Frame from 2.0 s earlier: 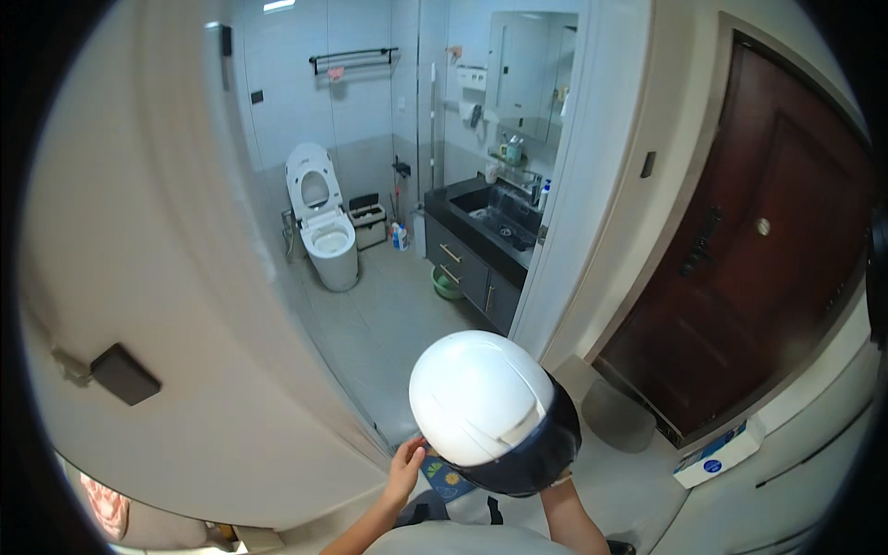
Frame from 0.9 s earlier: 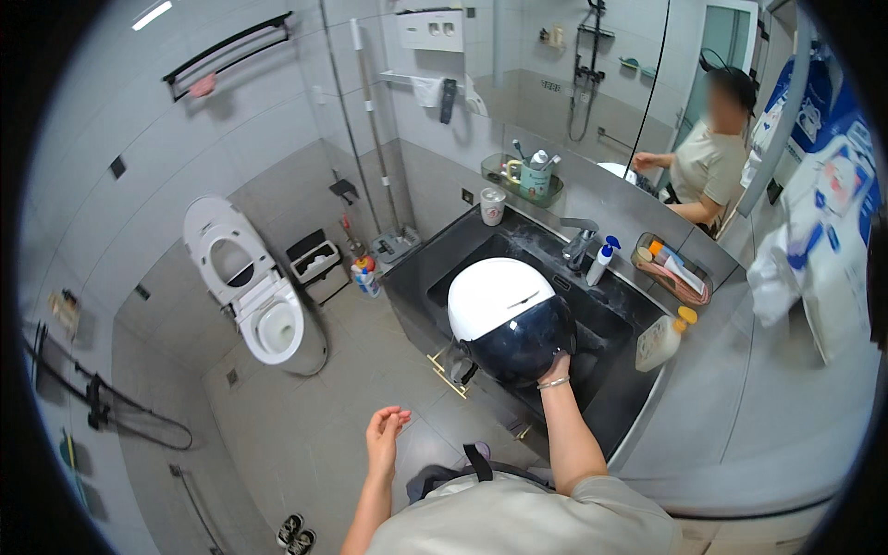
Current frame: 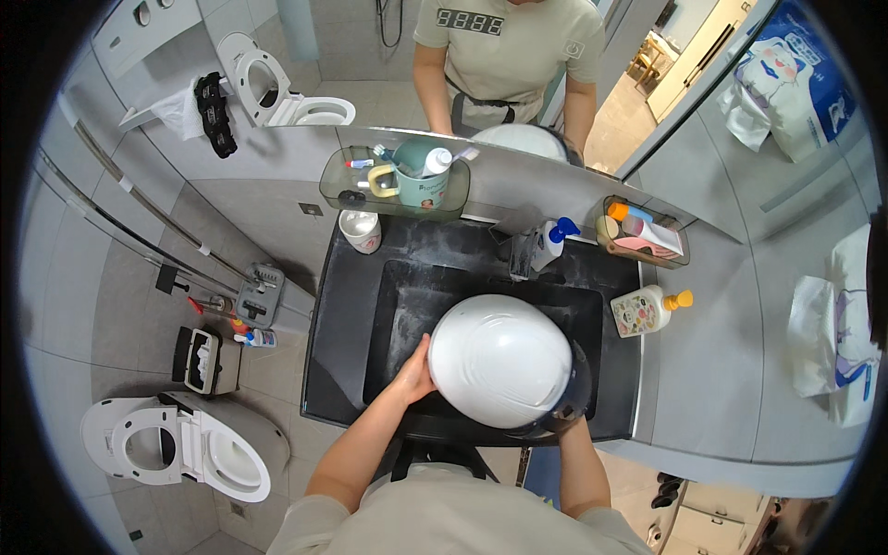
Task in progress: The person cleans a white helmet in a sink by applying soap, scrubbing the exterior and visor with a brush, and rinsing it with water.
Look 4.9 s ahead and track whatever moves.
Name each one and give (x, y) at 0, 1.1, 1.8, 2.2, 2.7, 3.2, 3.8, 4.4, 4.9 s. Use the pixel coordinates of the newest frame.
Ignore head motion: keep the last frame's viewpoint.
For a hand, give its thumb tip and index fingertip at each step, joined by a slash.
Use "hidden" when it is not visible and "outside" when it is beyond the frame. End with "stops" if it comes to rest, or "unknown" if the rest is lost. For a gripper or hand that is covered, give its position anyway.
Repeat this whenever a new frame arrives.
white helmet with dark visor: (506, 364) (476, 343) (483, 338) stops
dark cabinet door with gold handle: hidden hidden hidden hidden hidden (516, 414) (557, 446) (561, 449) (550, 449)
left hand: (424, 334)/(453, 339) (415, 340)/(402, 341) (482, 238)/(480, 232) (513, 309)/(506, 286) (469, 474)/(473, 472) (480, 466)/(484, 462) (515, 420)/(514, 410) (514, 399)/(512, 400) (456, 499)/(454, 502)
right hand: (555, 367)/(548, 360) (542, 322)/(543, 334) (545, 374)/(540, 369) (538, 452)/(529, 450) (531, 434)/(535, 424) (506, 427)/(517, 419) (568, 471)/(573, 464) (520, 489)/(524, 483) (535, 480)/(548, 471)

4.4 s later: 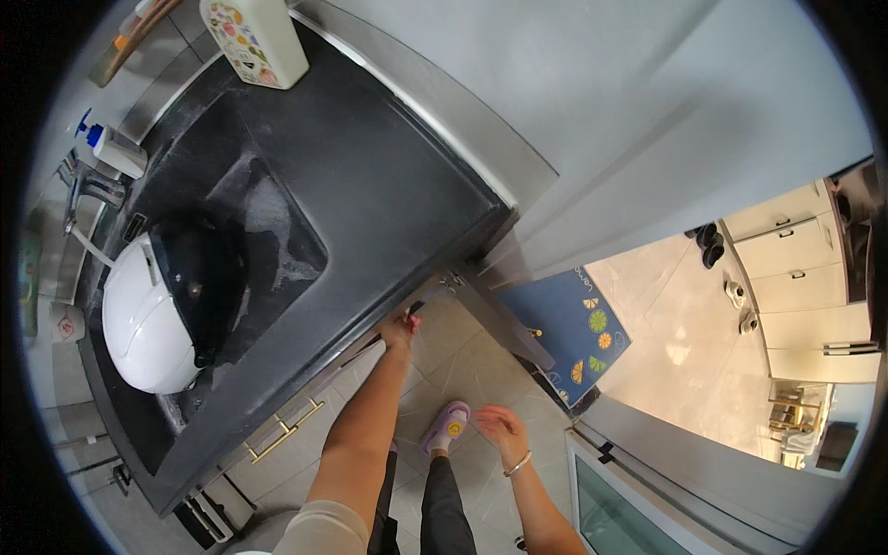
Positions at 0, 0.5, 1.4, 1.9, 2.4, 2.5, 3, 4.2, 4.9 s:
wooden scrub brush: hidden (413, 476) (149, 421) (153, 400) (143, 393) (150, 401) (159, 411) (156, 418) (144, 290)
small white cup of soap: (65, 323) (65, 323) (65, 323) (64, 325) (88, 425) (87, 431) (76, 436) (78, 455) (71, 380)
dark cabinet door with gold handle: (499, 319) (484, 331) hidden hidden hidden hidden hidden hidden hidden
left hand: (395, 307)/(398, 310) (397, 511)/(406, 513) (95, 393)/(87, 393) (70, 324)/(58, 324) (110, 446)/(78, 407) (109, 450)/(77, 410) (105, 464)/(70, 413) (117, 479)/(79, 429) (93, 382)/(79, 376)
right hand: (492, 421)/(490, 407) (499, 393)/(508, 365) (171, 455)/(178, 455) (168, 440)/(176, 438) (156, 421)/(164, 420) (164, 423)/(171, 425) (171, 430)/(176, 431) (174, 444)/(181, 443) (161, 328)/(163, 332)

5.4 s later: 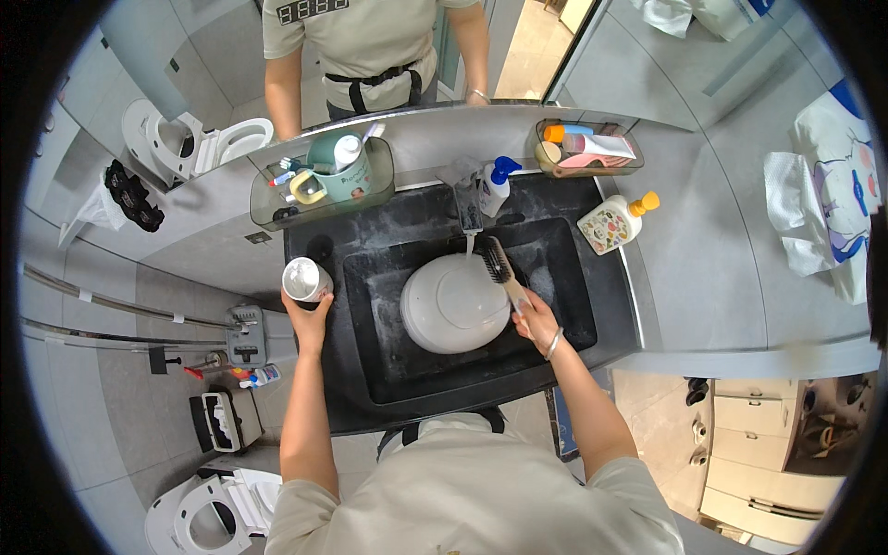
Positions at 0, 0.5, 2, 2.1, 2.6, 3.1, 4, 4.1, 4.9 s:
wooden scrub brush: (506, 276) (482, 287) (446, 304) (470, 295) (491, 307) (473, 312) (482, 322) (496, 314) (513, 310)
left hand: (326, 296)/(291, 281) (435, 340)/(414, 307) (452, 332)/(421, 290) (452, 332)/(424, 290) stops
right hand: (519, 300)/(513, 289) (507, 322)/(502, 300) (476, 328)/(469, 307) (494, 322)/(490, 301) (497, 345)/(504, 313) (490, 338)/(492, 312) (494, 355)/(498, 328) (501, 348)/(508, 323) (507, 344)/(522, 317)

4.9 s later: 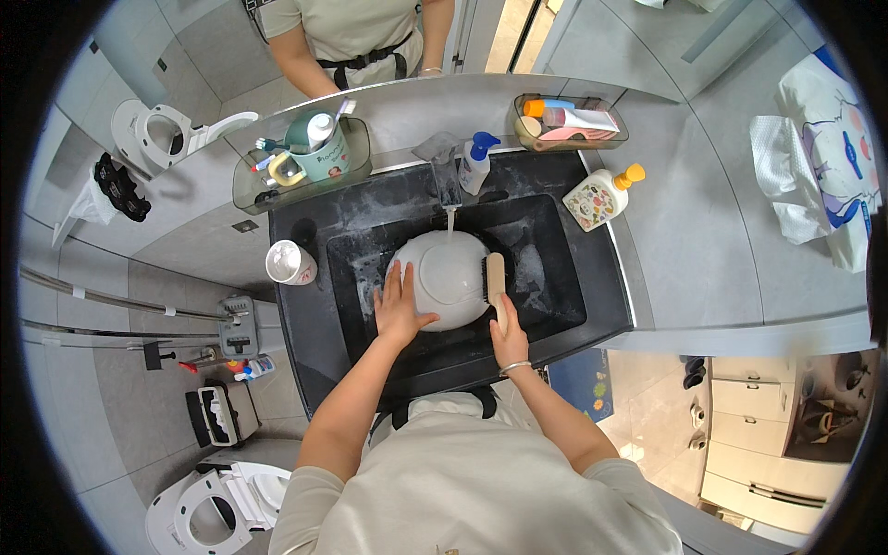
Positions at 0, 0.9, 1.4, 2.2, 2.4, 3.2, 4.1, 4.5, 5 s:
wooden scrub brush: (497, 287) (503, 276) (467, 294) (434, 269) (474, 234) (461, 252) (448, 277) (499, 288) (479, 292)
right hand: (492, 322)/(506, 294) (500, 311)/(511, 284) (472, 325)/(480, 296) (455, 277)/(450, 261) (480, 247)/(480, 235) (475, 279)/(474, 257) (465, 314)/(463, 280) (492, 324)/(507, 294) (488, 327)/(492, 294)

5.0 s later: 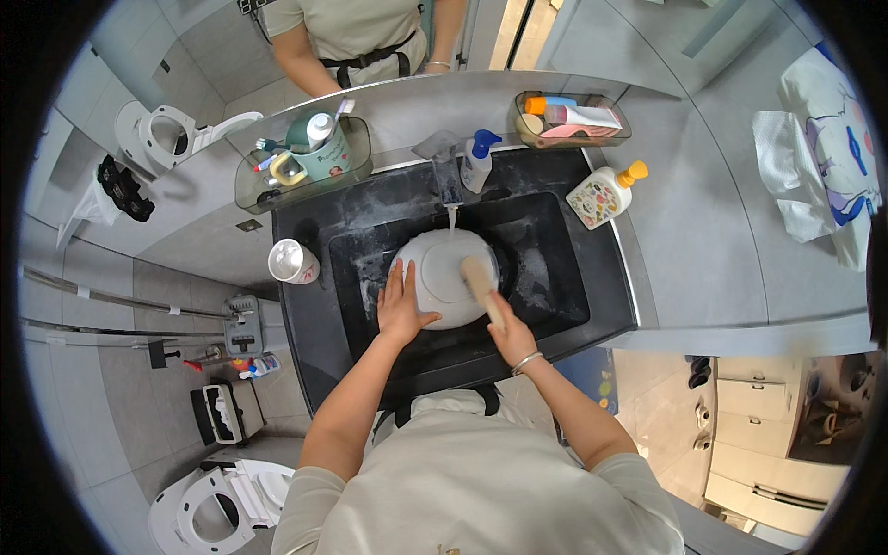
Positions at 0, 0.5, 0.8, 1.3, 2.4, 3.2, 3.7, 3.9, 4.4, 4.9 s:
wooden scrub brush: (481, 290) (464, 232) (438, 286) (507, 300) (470, 239) (464, 229) (448, 229) (477, 227) (417, 254) (411, 257)
left hand: (436, 318)/(409, 263) (426, 318)/(409, 263) (414, 314)/(402, 263) unknown
right hand: (491, 326)/(494, 292) (475, 250)/(476, 247) (467, 309)/(463, 285) (534, 314)/(523, 291) (486, 259)/(485, 241) (477, 236)/(476, 229) (465, 237)/(465, 231) (486, 232)/(488, 228) (438, 257)/(436, 251) (433, 267)/(429, 255)

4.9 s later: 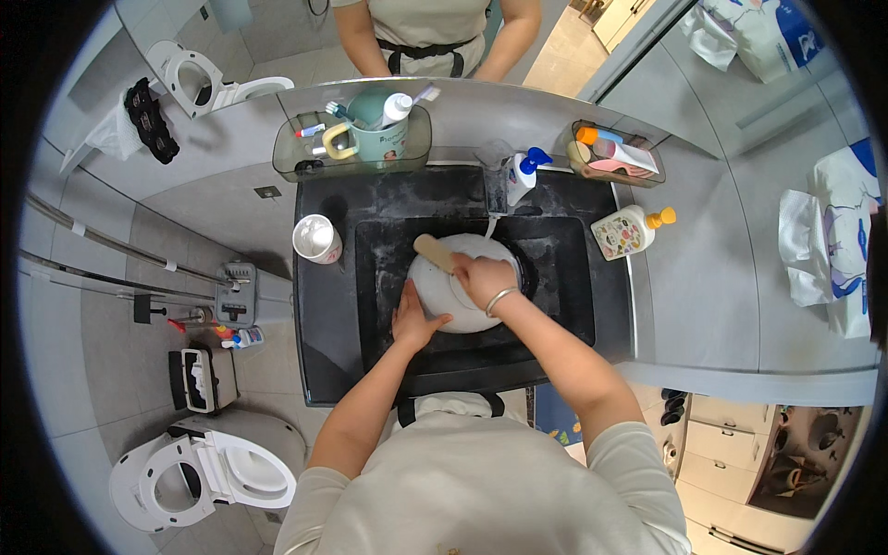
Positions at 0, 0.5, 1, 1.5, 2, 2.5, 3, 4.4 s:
white helmet with dark visor: (466, 283) (469, 284) (468, 283) (469, 284) (467, 283) (468, 284) (469, 288) (481, 300)
wooden scrub brush: (440, 257) (503, 340) (472, 340) (508, 338) (500, 291) (532, 273) (543, 291) (558, 305)
left hand: (450, 319)/(408, 280) (416, 321)/(408, 289) (426, 322)/(408, 292) (428, 322)/(410, 295) (429, 318)/(409, 294) (418, 283)/(406, 281) (404, 274)/(409, 281) (426, 259)/(433, 268)
right hand: (461, 270)/(457, 257) (520, 353)/(511, 340) (494, 347)/(500, 333) (526, 350)/(533, 338) (514, 319)/(528, 312) (527, 302)/(534, 299) (537, 289)/(537, 292) (550, 308)/(546, 306)

